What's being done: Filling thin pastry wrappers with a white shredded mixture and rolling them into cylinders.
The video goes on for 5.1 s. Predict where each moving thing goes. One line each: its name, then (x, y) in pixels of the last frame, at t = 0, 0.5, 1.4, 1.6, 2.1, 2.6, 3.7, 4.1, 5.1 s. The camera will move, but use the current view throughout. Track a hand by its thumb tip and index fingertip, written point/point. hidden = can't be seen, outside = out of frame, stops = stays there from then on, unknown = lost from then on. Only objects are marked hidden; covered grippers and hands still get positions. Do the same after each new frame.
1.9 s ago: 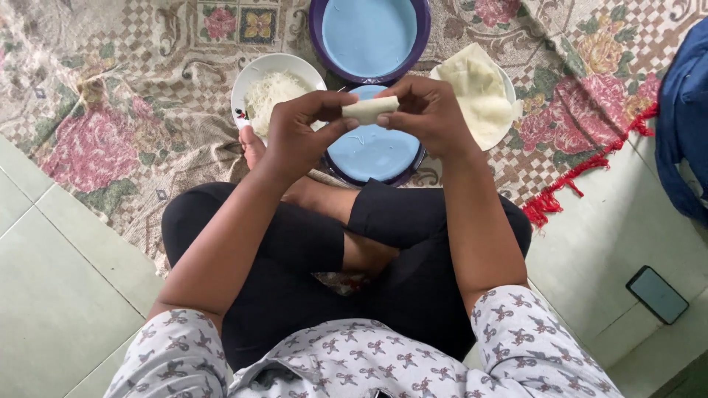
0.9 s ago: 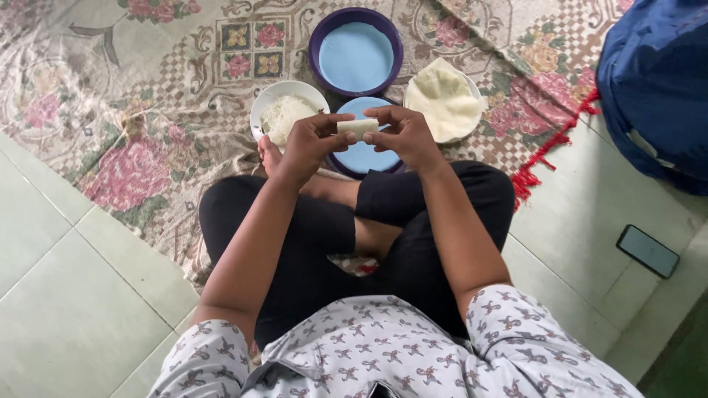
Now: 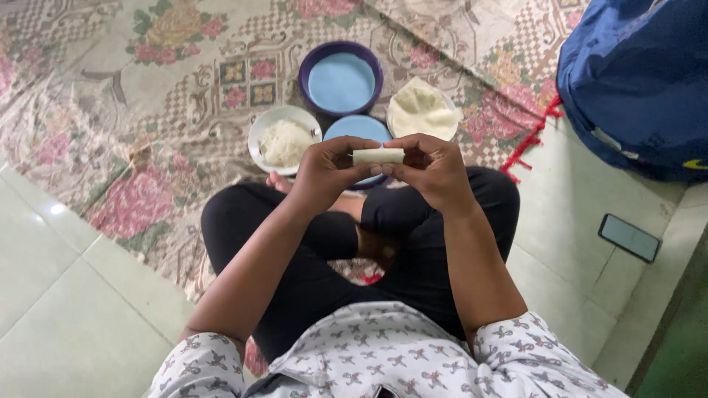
small white pastry roll: (377, 157) (334, 115) (344, 106) (343, 108) (342, 111) (344, 107) (348, 112) (353, 109) (352, 115)
left hand: (378, 171)/(376, 148) (336, 121)/(333, 107) (345, 115)/(343, 107) (344, 116)/(342, 109) (345, 115)/(341, 106) (346, 119)/(343, 107) (350, 120)/(347, 105) (355, 124)/(349, 99) (350, 117)/(350, 105)
right hand: (386, 167)/(388, 147) (361, 102)/(364, 90) (362, 103)/(359, 93) (360, 104)/(357, 96) (370, 100)/(366, 94) (360, 106)/(357, 98) (355, 118)/(359, 90) (360, 111)/(359, 97) (362, 121)/(363, 106)

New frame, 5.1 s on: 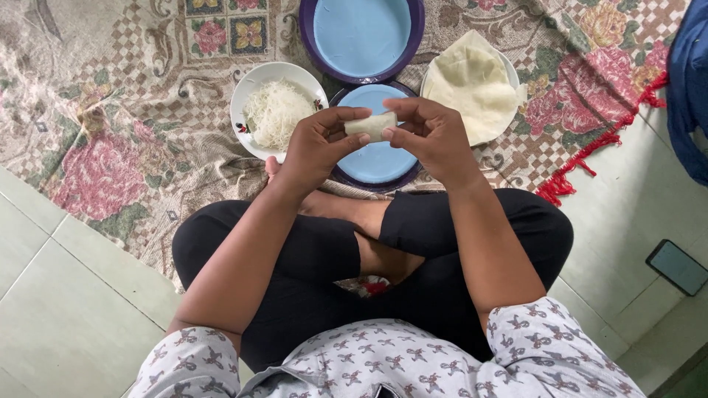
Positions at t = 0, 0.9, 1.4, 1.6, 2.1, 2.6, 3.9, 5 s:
small white pastry roll: (371, 126) (366, 120) (366, 122) (367, 123) (367, 121) (365, 119) (372, 129) (398, 115)
left hand: (368, 136)/(367, 112) (365, 131)/(360, 107) (364, 132)/(362, 112) (362, 133)/(363, 112) (364, 132)/(363, 110) (363, 129)/(360, 108) (370, 138)/(370, 115) (353, 129)/(367, 113)
right hand: (386, 133)/(388, 106) (398, 122)/(392, 111) (392, 128)/(384, 120) (386, 130)/(384, 120) (392, 123)/(394, 113) (396, 117)/(395, 109) (378, 142)/(383, 102) (402, 121)/(407, 97)

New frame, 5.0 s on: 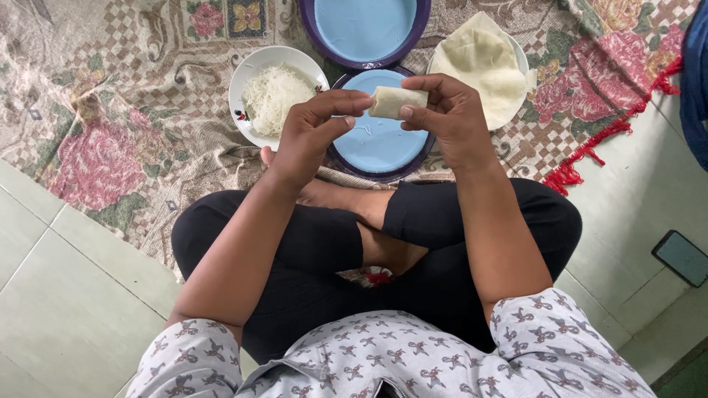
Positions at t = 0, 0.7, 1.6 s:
small white pastry roll: (398, 103) (387, 112) (373, 114)
left hand: (352, 119)/(366, 101) (365, 119)/(359, 112) (370, 120)/(366, 103)
right hand: (402, 109)/(407, 84) (388, 119)/(392, 95) (381, 125)/(385, 100)

